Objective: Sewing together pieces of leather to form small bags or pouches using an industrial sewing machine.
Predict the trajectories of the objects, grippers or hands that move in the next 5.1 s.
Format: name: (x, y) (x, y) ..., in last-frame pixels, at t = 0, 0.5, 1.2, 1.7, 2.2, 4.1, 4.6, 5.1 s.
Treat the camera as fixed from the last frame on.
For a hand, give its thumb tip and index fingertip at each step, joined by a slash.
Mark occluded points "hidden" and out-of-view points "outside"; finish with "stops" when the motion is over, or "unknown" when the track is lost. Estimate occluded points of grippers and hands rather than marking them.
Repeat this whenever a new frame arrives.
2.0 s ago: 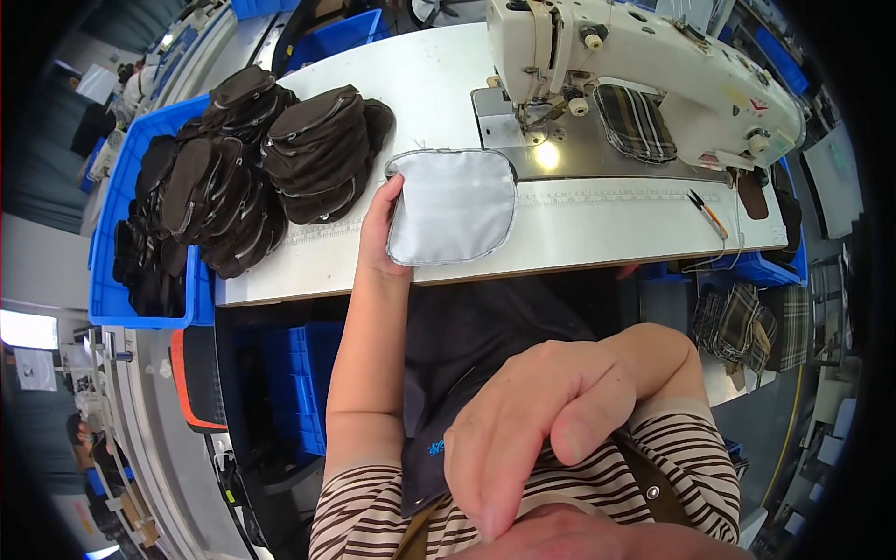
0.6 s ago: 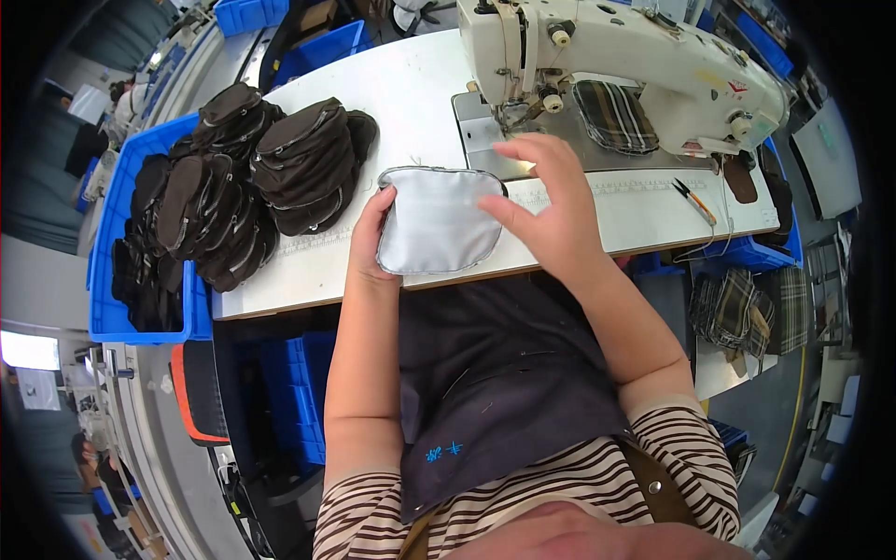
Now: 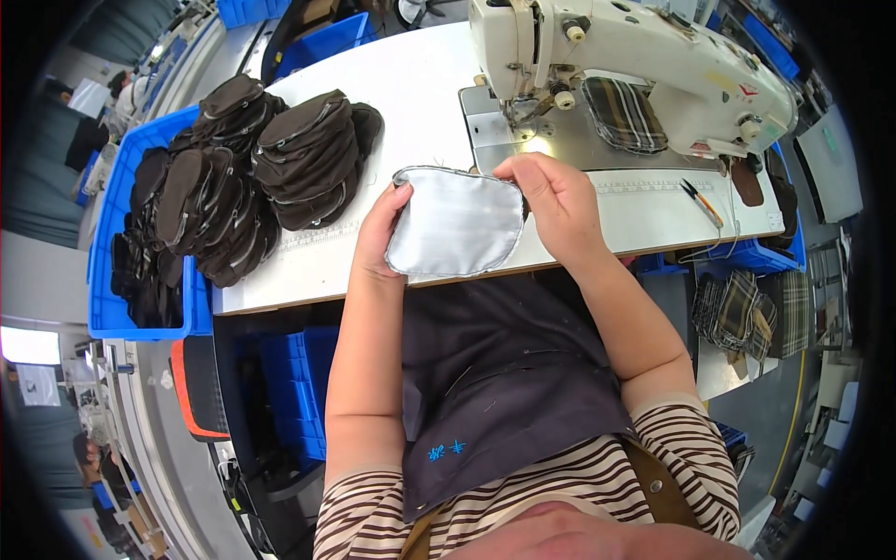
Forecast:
sewn pouch with pale grey lining: (455, 220) (457, 223) (456, 219) (702, 172) hidden hidden hidden hidden
dark brown zippered pouch piece: (302, 123) (302, 123) (302, 123) (302, 123) (302, 123) (302, 136) (376, 129) (418, 198)
left hand: (402, 187)/(430, 176) (407, 187)/(434, 175) (398, 183)/(425, 175) (401, 182)/(425, 168) (408, 184)/(426, 169) (312, 130)/(305, 125) (347, 141)/(355, 144) (390, 210)/(344, 162)
right hand: (502, 173)/(499, 177) (505, 159)/(492, 184) (532, 175)/(486, 199) (707, 213)/(692, 208) (802, 181)/(814, 175) unknown

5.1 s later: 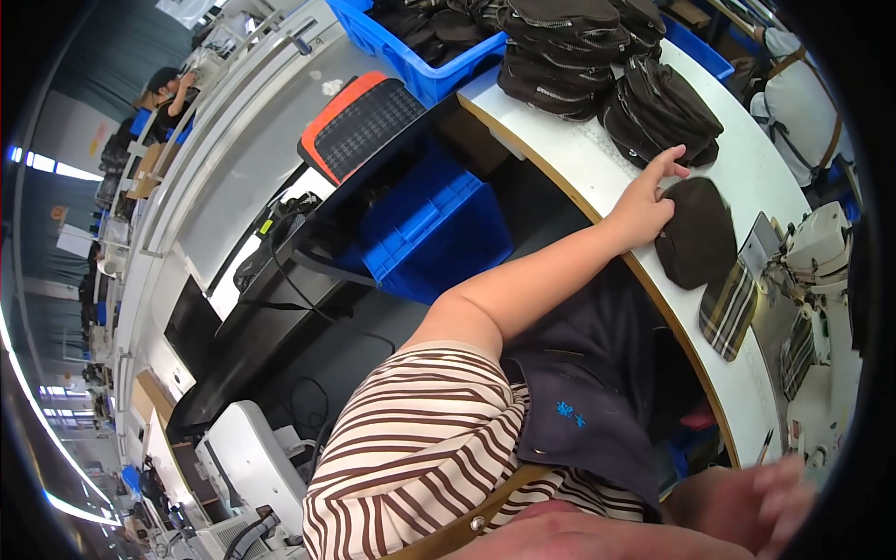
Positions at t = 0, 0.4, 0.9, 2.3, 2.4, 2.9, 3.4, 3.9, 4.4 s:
plaid fabric panel: (728, 309) (728, 309) (728, 309) (728, 309) (728, 309) (728, 309) (740, 280) (711, 326) hidden
dark brown zippered pouch piece: (696, 232) (655, 337) (631, 344) (629, 364) (629, 358) (661, 331) (691, 278) (701, 272) (699, 273)
left hand: (670, 212)/(680, 150) (665, 308)/(720, 281) (666, 309)/(646, 322) (661, 346)/(644, 333) (668, 334)/(646, 331) (678, 316)/(669, 318) (733, 278)/(724, 269) (728, 275)/(729, 266) (728, 263)/(729, 251)

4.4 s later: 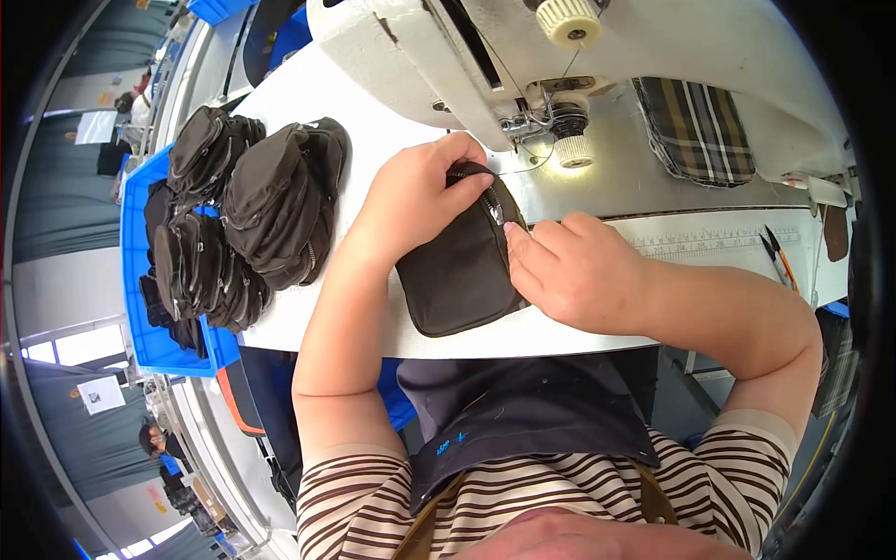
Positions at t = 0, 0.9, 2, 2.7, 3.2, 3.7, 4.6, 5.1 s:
dark brown zippered pouch piece: (459, 263) (454, 263) (459, 259) (465, 206) (469, 195) (458, 156) (457, 155) (456, 142)
left hand: (486, 187)/(475, 171) (478, 183)/(459, 167) (477, 175)/(465, 161) (488, 109)/(489, 100) (464, 127)/(463, 110) (502, 224)/(518, 173) (493, 210)/(509, 164) (494, 202)/(510, 172)
right hand: (541, 274)/(529, 256) (539, 273)/(521, 253) (539, 273)/(526, 253) (543, 223)/(524, 188) (545, 228)/(526, 184) (550, 230)/(557, 224) (546, 221)/(541, 194) (546, 236)/(529, 204)

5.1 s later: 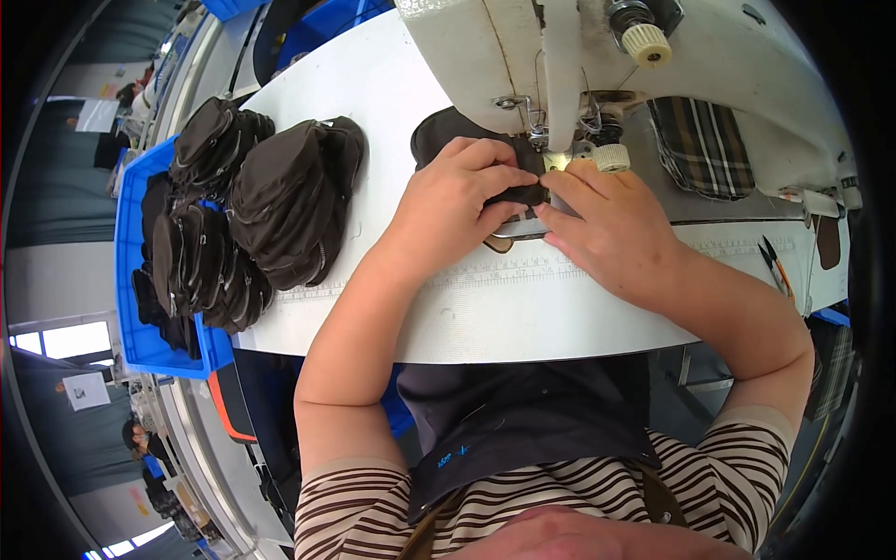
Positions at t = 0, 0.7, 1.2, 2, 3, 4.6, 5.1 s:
dark brown zippered pouch piece: (476, 148) (466, 135) (462, 131) (446, 122) (446, 118) (443, 133) (450, 133)
left hand: (510, 210)/(527, 181) (513, 188)/(530, 161) (518, 177)/(523, 164) (516, 166)/(519, 155) (512, 162)/(519, 154) (497, 188)/(513, 167) (504, 196)/(524, 170)
right hand: (558, 244)/(545, 212) (552, 224)/(544, 191) (548, 230)/(538, 194) (548, 222)/(536, 181) (535, 227)/(528, 178) (540, 239)/(528, 193) (537, 240)/(527, 199)

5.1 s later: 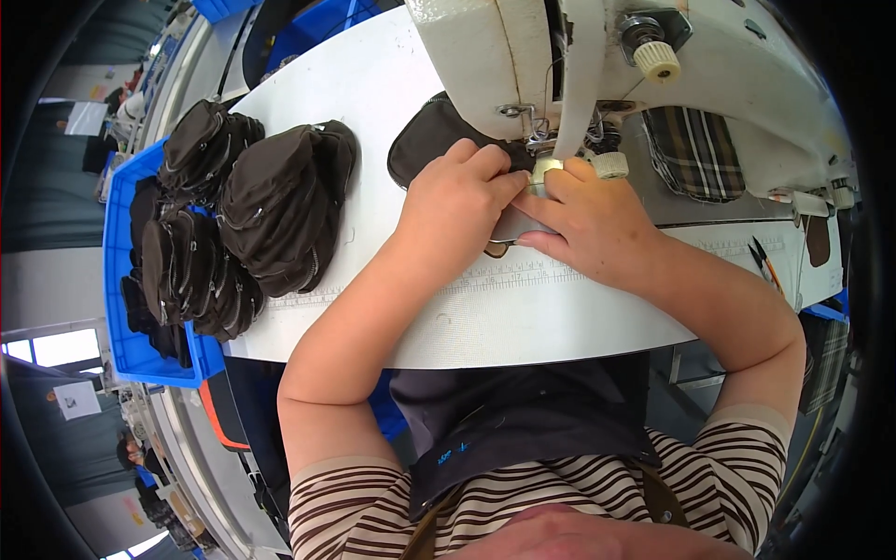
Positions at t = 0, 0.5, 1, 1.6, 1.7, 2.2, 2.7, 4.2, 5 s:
dark brown zippered pouch piece: (445, 137) (445, 135) (443, 138) (442, 146) (442, 149) (453, 165) (452, 165) (446, 178) (449, 165)
left hand: (499, 200)/(518, 174) (503, 204)/(523, 176) (499, 189)/(513, 167) (506, 190)/(520, 168) (507, 186)/(520, 166) (518, 239)/(521, 175) (489, 221)/(521, 182) (496, 228)/(530, 190) (507, 212)/(529, 170)
right hand: (531, 243)/(522, 203) (541, 244)/(528, 201) (533, 247)/(530, 201) (537, 246)/(538, 201) (540, 241)/(541, 200) (557, 227)/(541, 199) (567, 232)/(545, 210) (551, 261)/(556, 255) (559, 236)/(549, 217)

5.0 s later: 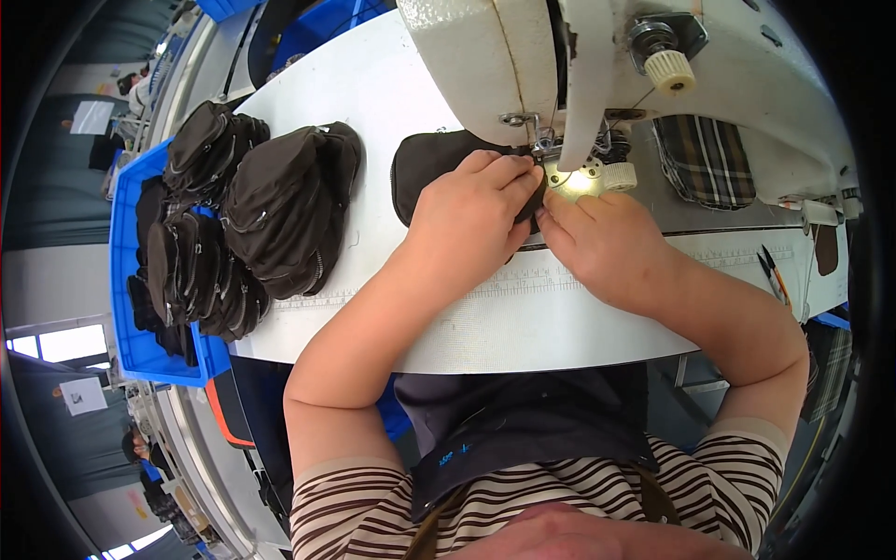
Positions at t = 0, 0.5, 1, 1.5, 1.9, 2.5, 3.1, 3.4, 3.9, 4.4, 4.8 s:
dark brown zippered pouch piece: (455, 168) (458, 167) (452, 154) (460, 152) (456, 155) (457, 150) (453, 151) (456, 149) (462, 155) stops
left hand: (514, 216)/(537, 174) (516, 218)/(529, 193) (515, 205)/(529, 174) (518, 166)/(500, 161) (515, 194)/(511, 160) (534, 174)/(526, 156) (524, 175)/(526, 155) (519, 175)/(529, 149) (524, 176)/(541, 157) (523, 174)/(525, 159) (527, 176)/(538, 161)
right hand: (567, 241)/(556, 222) (558, 257)/(547, 234) (557, 241)/(543, 216) (548, 188)/(551, 170) (545, 179)/(552, 173) (551, 173)/(556, 167) (547, 169)/(553, 172) (550, 176)/(558, 178) (555, 179)/(565, 187) (559, 184)/(572, 196) (556, 190)/(565, 196)

